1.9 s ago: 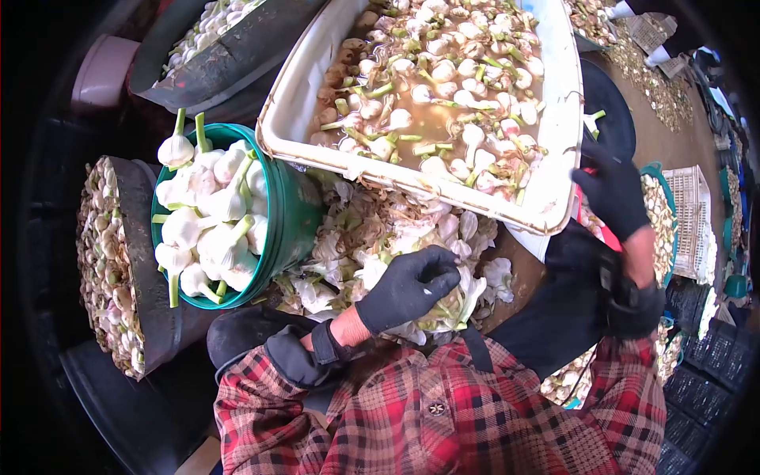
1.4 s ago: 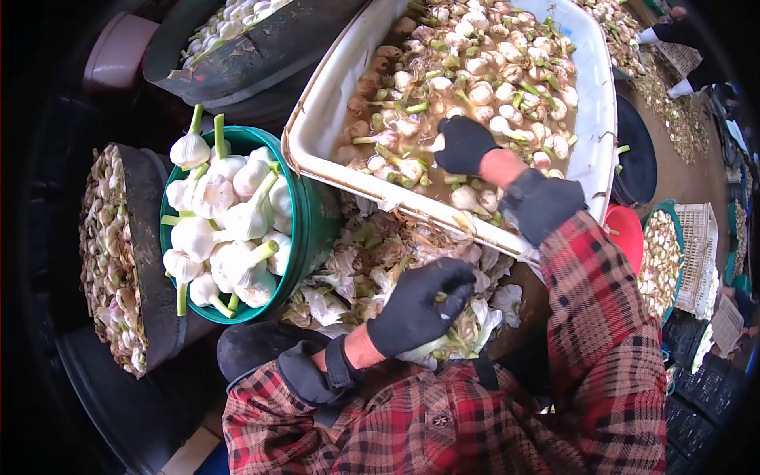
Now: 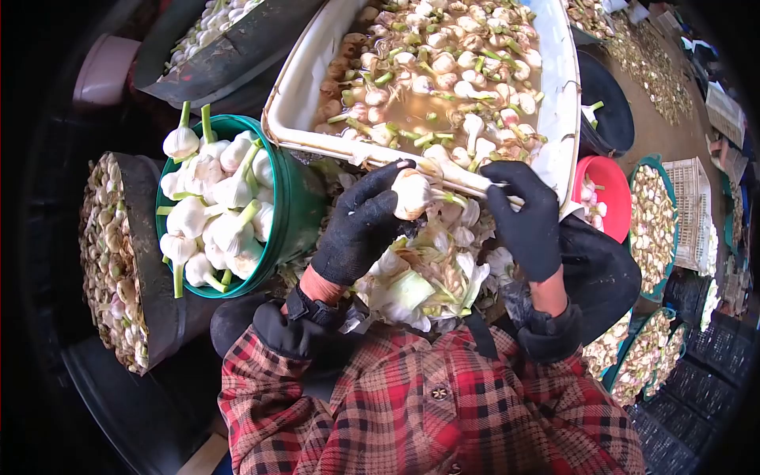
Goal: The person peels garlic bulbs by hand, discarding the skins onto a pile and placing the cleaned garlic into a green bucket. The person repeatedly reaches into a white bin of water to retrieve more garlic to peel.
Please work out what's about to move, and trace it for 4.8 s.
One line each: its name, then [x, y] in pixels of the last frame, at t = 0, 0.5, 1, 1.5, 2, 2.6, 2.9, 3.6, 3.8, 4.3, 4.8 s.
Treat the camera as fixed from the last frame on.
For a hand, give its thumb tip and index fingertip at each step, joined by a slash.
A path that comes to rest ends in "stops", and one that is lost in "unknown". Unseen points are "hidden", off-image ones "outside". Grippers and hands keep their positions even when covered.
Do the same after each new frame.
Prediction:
garlic bulb with thin stalk: [410, 194] [423, 216] [430, 231] [440, 253] [420, 259] [377, 228] [375, 226] [369, 221] [356, 214] [363, 220] [368, 218]
garlic bulb with green stalk: hidden hidden hidden hidden hidden hidden [390, 114] [389, 174] [383, 180] [396, 195] [395, 192]
left hand: [393, 193]/[408, 168] [433, 233]/[430, 207] [431, 236]/[423, 212] [441, 269]/[448, 230] [441, 271]/[429, 197] [401, 220]/[416, 217] [395, 198]/[408, 193] [383, 184]/[373, 162] [389, 193]/[372, 165] [398, 207]/[389, 175] [400, 203]/[390, 174]
right hand: [490, 185]/[489, 172] [448, 215]/[451, 209] [450, 226]/[451, 221] [442, 227]/[439, 226] [459, 225]/[465, 220] [401, 114]/[387, 110] [416, 114]/[408, 109] [434, 172]/[422, 149] [419, 191]/[412, 174] [421, 203]/[429, 195] [425, 205]/[422, 186]

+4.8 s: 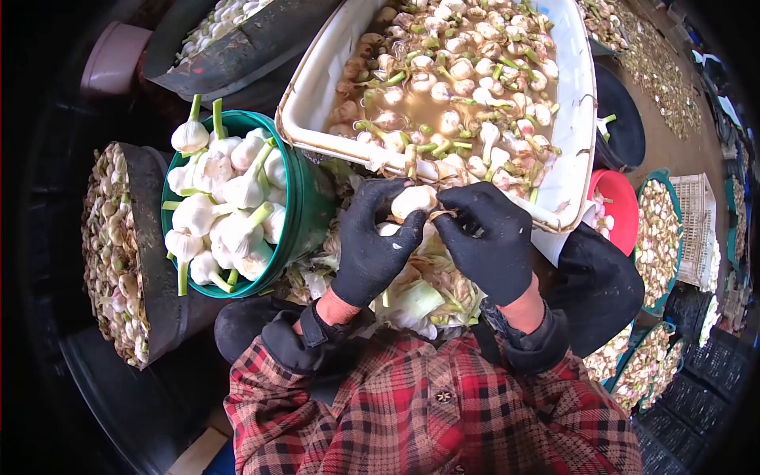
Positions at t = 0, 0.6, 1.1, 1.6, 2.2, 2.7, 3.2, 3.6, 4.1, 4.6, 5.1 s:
garlic bulb with thin stalk: [389, 230] [393, 238] [397, 257] [411, 271] [414, 267] hidden hidden hidden hidden hidden hidden
garlic bulb with green stalk: [414, 203] [421, 219] [425, 224] [428, 230] [437, 252] [437, 242] [441, 260] [395, 236] hidden hidden hidden
garlic bulb with short stalk: [441, 91] [441, 91] [441, 91] [441, 91] [441, 91] [441, 91] [441, 91] [441, 91] [441, 91] [437, 97] [411, 162]
left hand: [419, 214]/[409, 184] [419, 229]/[415, 199] [415, 229]/[423, 199] [436, 243]/[432, 205] [440, 280]/[444, 228] [443, 259]/[434, 229] [430, 272]/[445, 239] [394, 257]/[404, 214] [363, 152]/[342, 108] [441, 213]/[447, 198] [407, 185]/[401, 155]
right hand: [445, 218]/[443, 199] [445, 228]/[451, 220] [517, 215]/[509, 199] [456, 239]/[455, 225] [458, 240]/[459, 236] [458, 231]/[458, 230] [466, 231]/[472, 229] [481, 243]/[484, 241] [474, 224]/[472, 201] [460, 105]/[464, 101] [456, 170]/[456, 143]

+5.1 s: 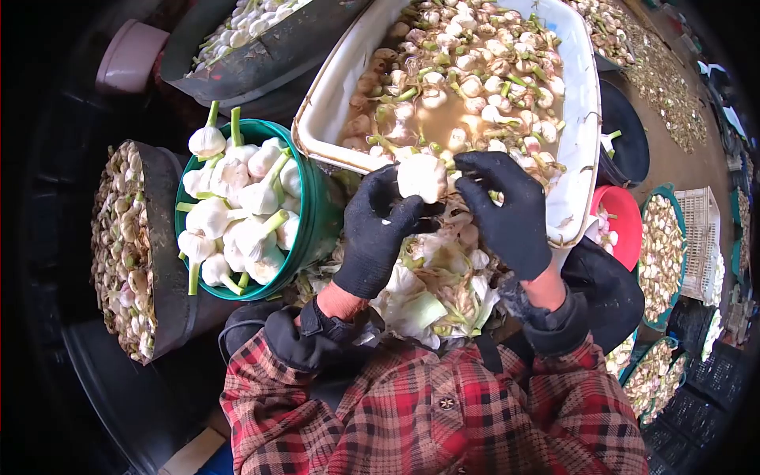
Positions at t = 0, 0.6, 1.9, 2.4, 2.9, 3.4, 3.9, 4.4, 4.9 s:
garlic bulb with short stalk: [422, 178] [421, 199] [425, 221] [425, 210] [424, 233] [423, 216] [429, 234] stops
left hand: [417, 199]/[412, 170] [426, 211]/[410, 183] [422, 233]/[418, 203] [427, 227]/[415, 195] [421, 241]/[417, 211] [428, 231]/[417, 200] [430, 247]/[423, 214] [423, 228]/[432, 210] [438, 246]/[443, 215]
right hand: [463, 186]/[464, 161] [448, 209]/[454, 206] [468, 214]/[477, 214] [453, 218]/[459, 210] [468, 225]/[471, 223] [453, 228]/[456, 211] [457, 236]/[463, 233] [475, 236]/[472, 214] [457, 247]/[460, 234]

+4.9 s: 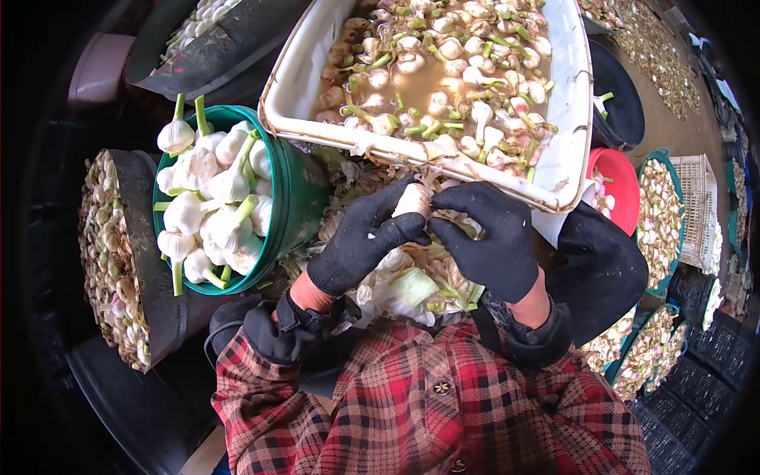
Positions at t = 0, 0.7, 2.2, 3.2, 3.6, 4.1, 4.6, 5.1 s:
garlic bulb with short stalk: [412, 205] [420, 232] [403, 254] [365, 213] [370, 214] [379, 251] [386, 246] hidden
pinkish garlic bulb: [437, 103] [437, 103] hidden [386, 179] [395, 184] [408, 214] [412, 205] [419, 225]
left hand: [419, 218]/[424, 183] [429, 258]/[426, 208] [419, 225]/[428, 226] [395, 193]/[372, 161] [401, 201]/[381, 167] [396, 226]/[398, 187] [402, 212]/[411, 179] [427, 254]/[421, 198]
right hand: [441, 218]/[443, 203] [441, 216]/[445, 209] [442, 107]/[423, 95] [423, 188]/[424, 177] [426, 190]/[433, 187] [477, 182]/[481, 179] [446, 210]/[445, 192] [442, 210]/[446, 208]

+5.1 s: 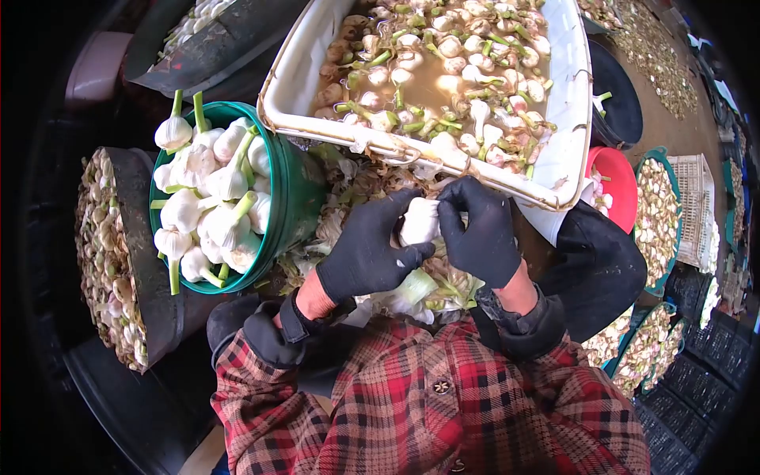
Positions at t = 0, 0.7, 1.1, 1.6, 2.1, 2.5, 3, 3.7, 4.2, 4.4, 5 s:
pinkish garlic bulb: [420, 222] [426, 232] [429, 249] [430, 256] [372, 197] hidden hidden hidden hidden hidden hidden
large garlic bulb with thick stalk: [448, 84] [448, 84] [448, 84] [448, 84] [448, 84] [448, 84] [449, 87] [387, 146] [399, 168] [402, 186] [402, 183]
left hand: [428, 251]/[422, 195] [432, 253]/[431, 206] [428, 270]/[442, 229] [427, 278]/[453, 245] [343, 211]/[359, 169] unknown
right hand: [443, 207]/[447, 205] [445, 200]/[441, 205] [445, 214]/[444, 218] [442, 210]/[445, 210] [447, 235]/[451, 228] [464, 161]/[464, 139] [469, 95]/[466, 89] [425, 151]/[427, 128] [438, 167]/[440, 165] [472, 155]/[471, 154] [431, 202]/[432, 181]

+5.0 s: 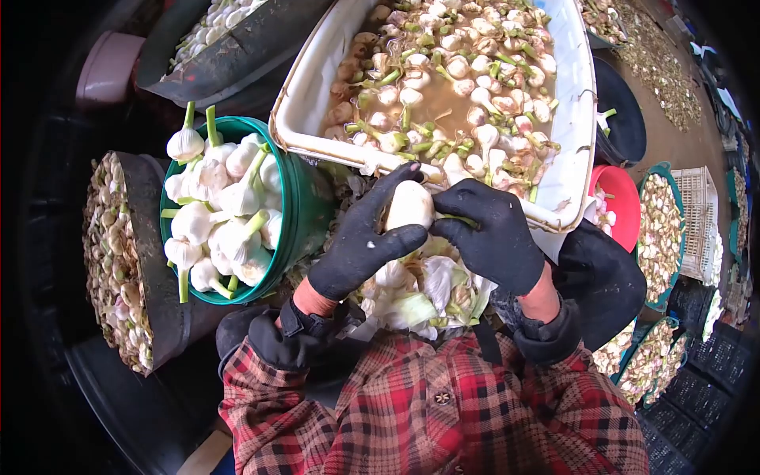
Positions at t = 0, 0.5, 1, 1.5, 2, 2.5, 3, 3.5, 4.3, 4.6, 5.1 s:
large garlic bulb with thick stalk: [410, 208] [416, 231] [406, 213] [416, 207] [363, 210] [392, 237] [387, 262] [389, 273] [379, 261] [382, 274] [376, 288]
round garlic bulb with green stalk: hidden hidden hidden hidden hidden hidden hidden [462, 116] [384, 187] [391, 194] [395, 210]
left hand: [421, 228]/[416, 168] [426, 271]/[421, 181] [408, 230]/[399, 174] [409, 243]/[423, 219] [332, 175]/[341, 176] [385, 203]/[392, 182] [390, 222]/[406, 202] [402, 208]/[411, 199] [394, 206]/[371, 176] [395, 213]/[374, 180] [375, 219]/[402, 184]
right hand: [437, 227]/[438, 207] [443, 226]/[442, 224] [438, 210]/[433, 214] [436, 211]/[433, 215] [436, 356]/[423, 348] [480, 127]/[480, 108] [463, 136]/[468, 110] [467, 138]/[463, 106] [420, 191]/[423, 188] [420, 201]/[427, 199] [493, 181]/[492, 171]

